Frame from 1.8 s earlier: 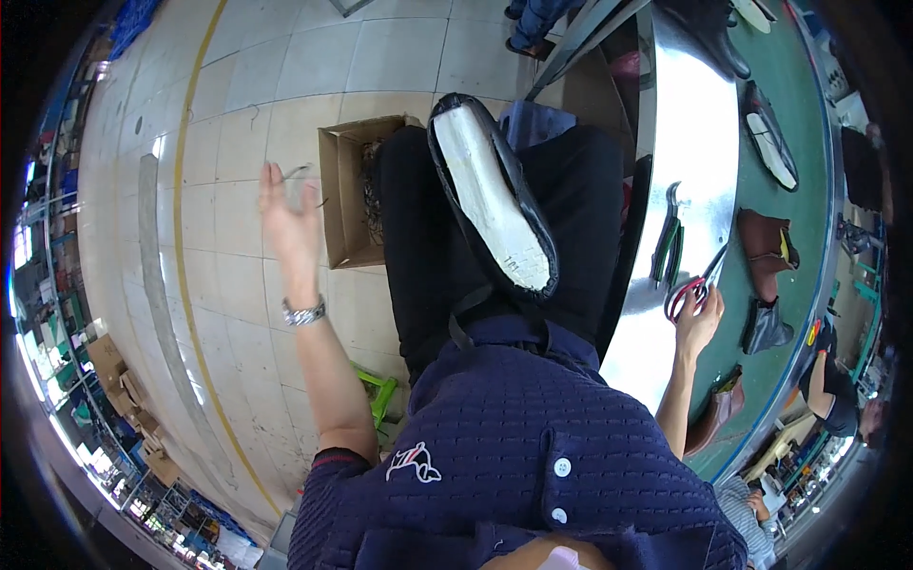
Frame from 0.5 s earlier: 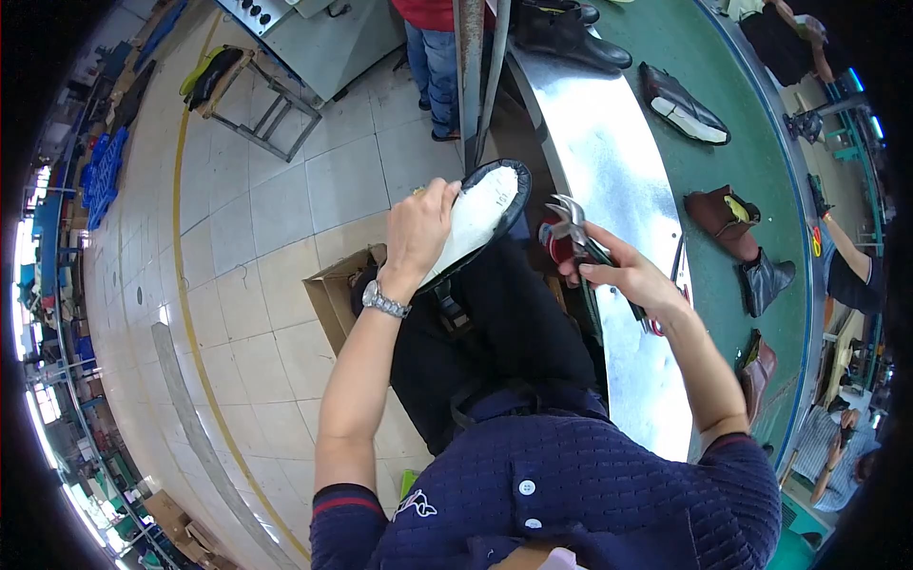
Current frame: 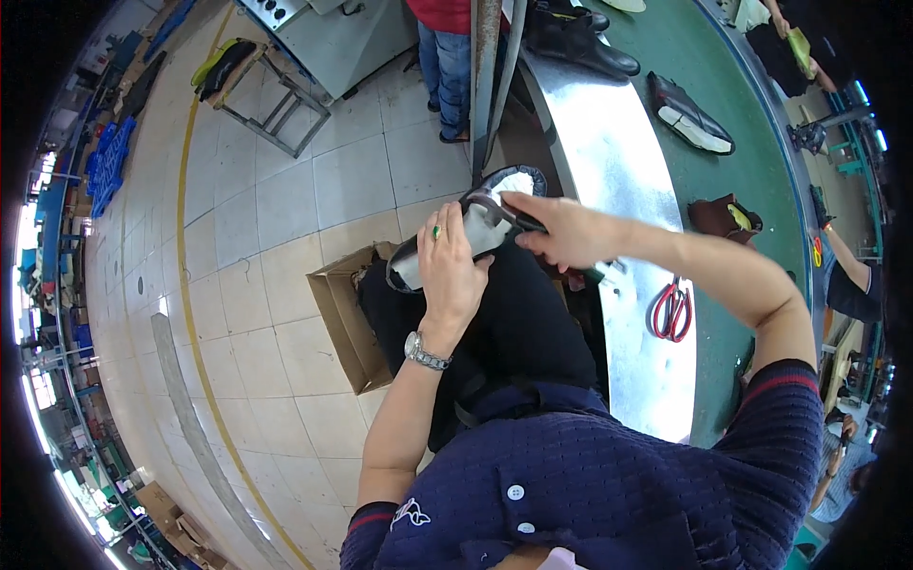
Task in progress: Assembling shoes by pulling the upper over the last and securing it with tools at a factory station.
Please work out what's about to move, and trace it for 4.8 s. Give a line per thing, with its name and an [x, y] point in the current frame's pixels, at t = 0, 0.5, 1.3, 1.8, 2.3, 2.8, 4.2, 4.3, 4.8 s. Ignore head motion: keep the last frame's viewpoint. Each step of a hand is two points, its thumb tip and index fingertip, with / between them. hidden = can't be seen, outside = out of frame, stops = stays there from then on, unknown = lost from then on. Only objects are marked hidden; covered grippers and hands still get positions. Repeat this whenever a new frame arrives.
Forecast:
black ankle boot with white insole: [465, 228] [473, 224] [480, 217] [466, 211] [454, 208] [474, 232] [444, 319] [453, 319] [465, 313]
green-handled lasting pliers: [525, 225] [507, 202] [501, 187] [465, 204] [433, 187] [468, 215] [478, 321] [468, 328] [492, 339]
left hand: [484, 259]/[459, 204] [487, 251]/[469, 209] [490, 249]/[470, 209] [470, 243]/[446, 206] [449, 249]/[429, 215] [467, 267]/[455, 239] [411, 344]/[411, 330] [426, 347]/[418, 329] [411, 315]/[428, 281]
right hand: [528, 244]/[510, 199] [533, 227]/[504, 181] [527, 229]/[505, 178] [487, 242]/[476, 194] [471, 245]/[448, 183] [504, 260]/[476, 196] [494, 356]/[458, 315] [491, 358]/[446, 323] [501, 360]/[451, 335]

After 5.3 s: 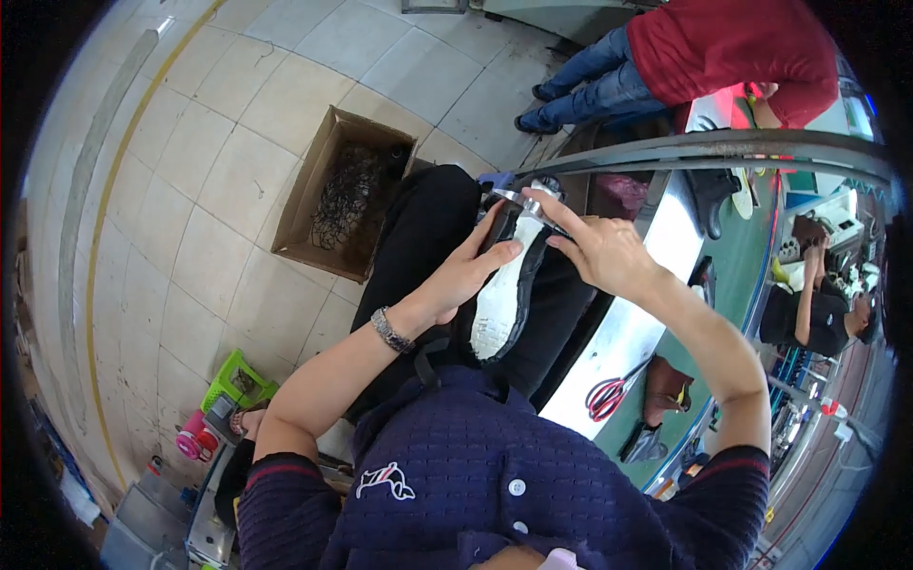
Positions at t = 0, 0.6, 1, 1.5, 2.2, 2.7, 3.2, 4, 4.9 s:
black ankle boot with white insole: [508, 274] [504, 271] [500, 268] [502, 270] [494, 268] [500, 266] [523, 283] [496, 363] [483, 342]
green-handled lasting pliers: [532, 208] [520, 236] [501, 251] [483, 280] [442, 378] [521, 289] [591, 378] [527, 414] [517, 398]
left hand: [514, 243]/[499, 206] [515, 273]/[495, 208] [477, 267]/[484, 240] [499, 319]/[479, 243] [480, 335]/[471, 310] [488, 281]/[473, 229] [505, 361]/[511, 234] [513, 335]/[505, 325] [497, 306]/[492, 309]
right hand: [560, 245]/[538, 187] [541, 270]/[525, 209] [529, 290]/[510, 231] [539, 302]/[493, 248] [515, 368]/[464, 342] [530, 327]/[528, 271] [569, 381]/[569, 361] [506, 403]/[513, 436] [503, 378]/[508, 423]

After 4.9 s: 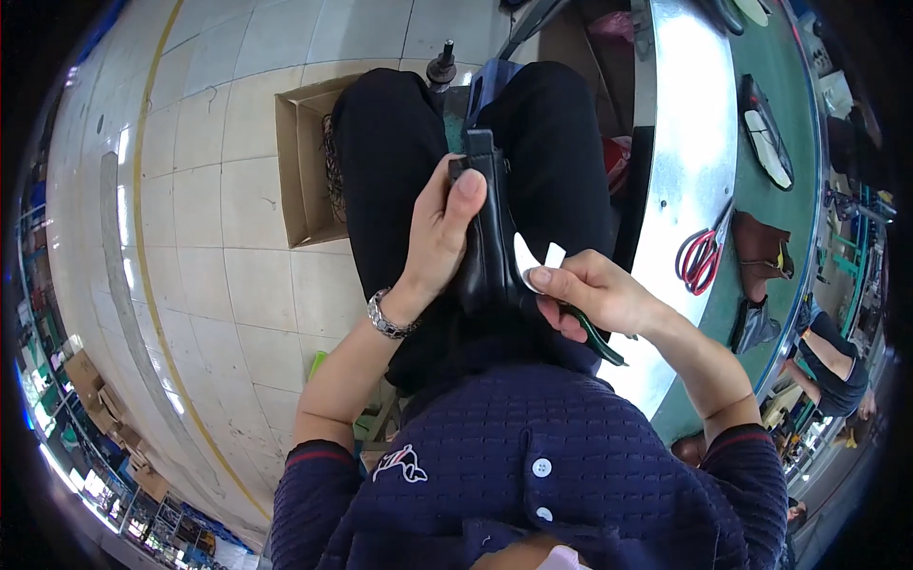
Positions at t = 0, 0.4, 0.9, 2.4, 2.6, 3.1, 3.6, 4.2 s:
black ankle boot with white insole: [488, 228] [488, 252] [496, 243] [518, 242] [531, 255] [502, 210] [495, 209] [535, 76]
green-handled lasting pliers: [556, 292] [544, 275] [547, 257] [669, 232] stops
left hand: [476, 170]/[488, 183] [487, 182]/[494, 194] [489, 155]/[495, 178] [559, 227]/[532, 188] [576, 239]/[551, 197] [508, 160]/[514, 151] [508, 171]/[517, 151] outside/[642, 1]
right hand: [532, 269]/[568, 332] [530, 286]/[579, 312] [526, 259]/[587, 301] [578, 260]/[587, 260] [564, 264]/[594, 289] [547, 193]/[546, 217] [510, 139]/[523, 160] [684, 167]/[692, 48]

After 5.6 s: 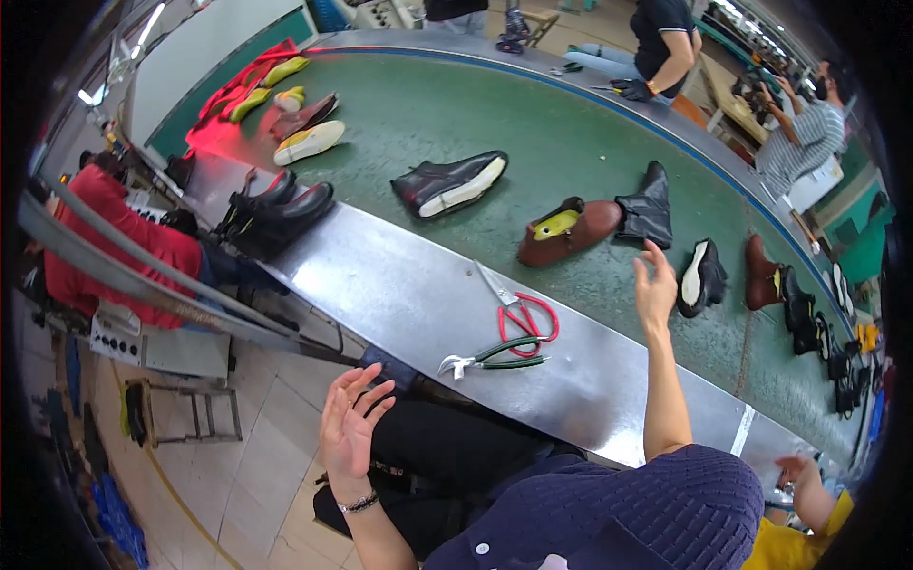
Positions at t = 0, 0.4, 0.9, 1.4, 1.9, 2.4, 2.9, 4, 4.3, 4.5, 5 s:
brown leather ankle boot: [568, 231] [570, 230] [409, 409] [366, 498] [412, 462] [455, 463] [456, 449] [392, 520] [407, 523] [415, 523] [400, 527]
left hand: [336, 390]/[358, 370] [327, 428]/[340, 406] [431, 458]/[341, 383] [428, 511]/[331, 476] [467, 484]/[370, 476] [456, 471]/[418, 456] [445, 464]/[414, 443] [447, 546]/[386, 531] [459, 538]/[407, 537] [466, 539]/[414, 536] [454, 538]/[401, 537]
right hand: [634, 265]/[647, 244] [536, 224]/[546, 221] [359, 352]/[393, 360] [284, 488]/[311, 488] [408, 479]/[406, 456] [466, 467]/[464, 456] [461, 451]/[465, 439] [450, 546]/[384, 508] [425, 530]/[373, 526] [426, 538]/[390, 538] [395, 531]/[352, 516]

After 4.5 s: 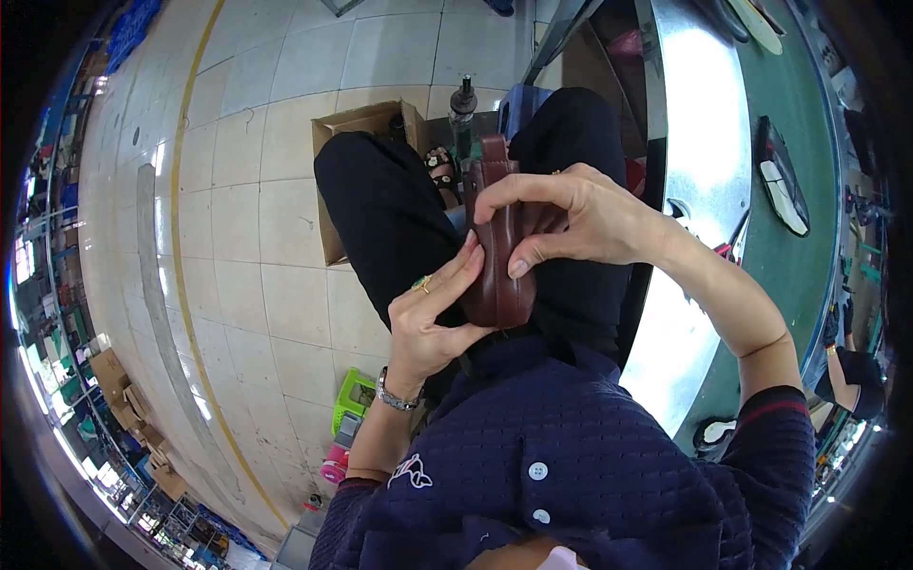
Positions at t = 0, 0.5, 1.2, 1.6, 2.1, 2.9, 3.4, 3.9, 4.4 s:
brown leather ankle boot: [499, 239] [487, 223] [483, 199] [435, 170] [485, 155] [492, 133] [496, 142] [497, 148] [500, 153]
green-handled lasting pliers: [680, 218] [680, 218] [680, 218] [687, 235] [684, 218] [531, 56] [515, 63] outside [450, 11]
left hand: [498, 317]/[477, 248] [491, 301]/[465, 231] [500, 286]/[452, 172] [387, 109]/[424, 120] [458, 62]/[448, 77] [461, 54]/[469, 45] [463, 59]/[465, 41] [460, 57]/[467, 48] [466, 65]/[463, 44]
right hand: [515, 274]/[478, 217] [515, 224]/[493, 143] [502, 204]/[495, 112] [676, 243]/[699, 216] [666, 229]/[666, 197] [521, 73]/[519, 56] [534, 112]/[535, 51] [533, 26]/outside [528, 69]/[481, 0]

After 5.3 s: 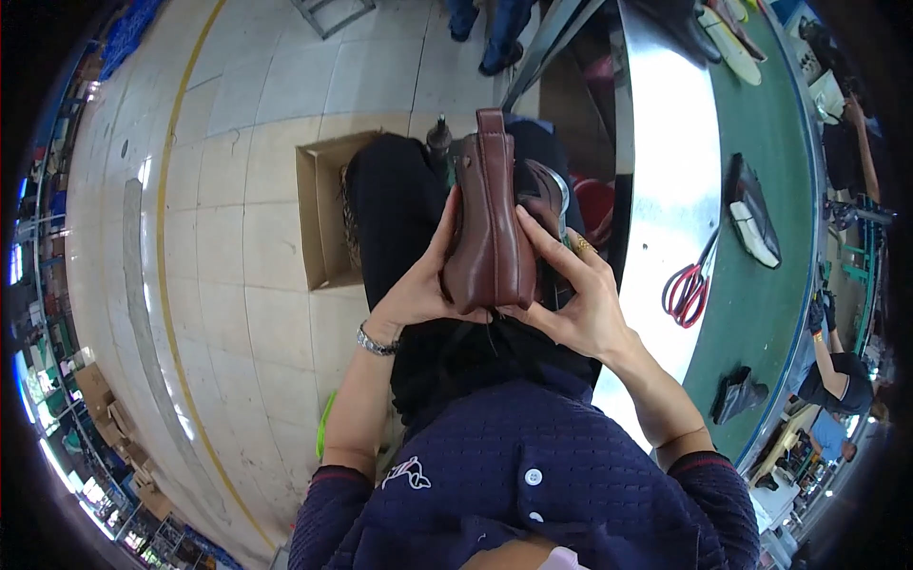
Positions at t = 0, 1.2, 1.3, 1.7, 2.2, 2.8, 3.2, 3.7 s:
brown leather ankle boot: [488, 225] [483, 274] [480, 274] [474, 256] [481, 263] [479, 255] [483, 263] [479, 240]
green-handled lasting pliers: [556, 207] [544, 322] [538, 319] [537, 306] [552, 315] [553, 305] [544, 294] [546, 297]
left hand: [491, 318]/[451, 185] [482, 233]/[482, 227] [478, 229]/[477, 226] [473, 202]/[471, 215] [466, 210]/[473, 218] [459, 199]/[471, 211] [472, 205]/[472, 220] [465, 178]/[468, 202]
right hand: [510, 302]/[518, 212] [526, 331]/[576, 355] [524, 329]/[579, 347] [505, 320]/[557, 350] [521, 302]/[567, 351] [515, 296]/[563, 340] [512, 296]/[567, 338] [519, 263]/[539, 329]

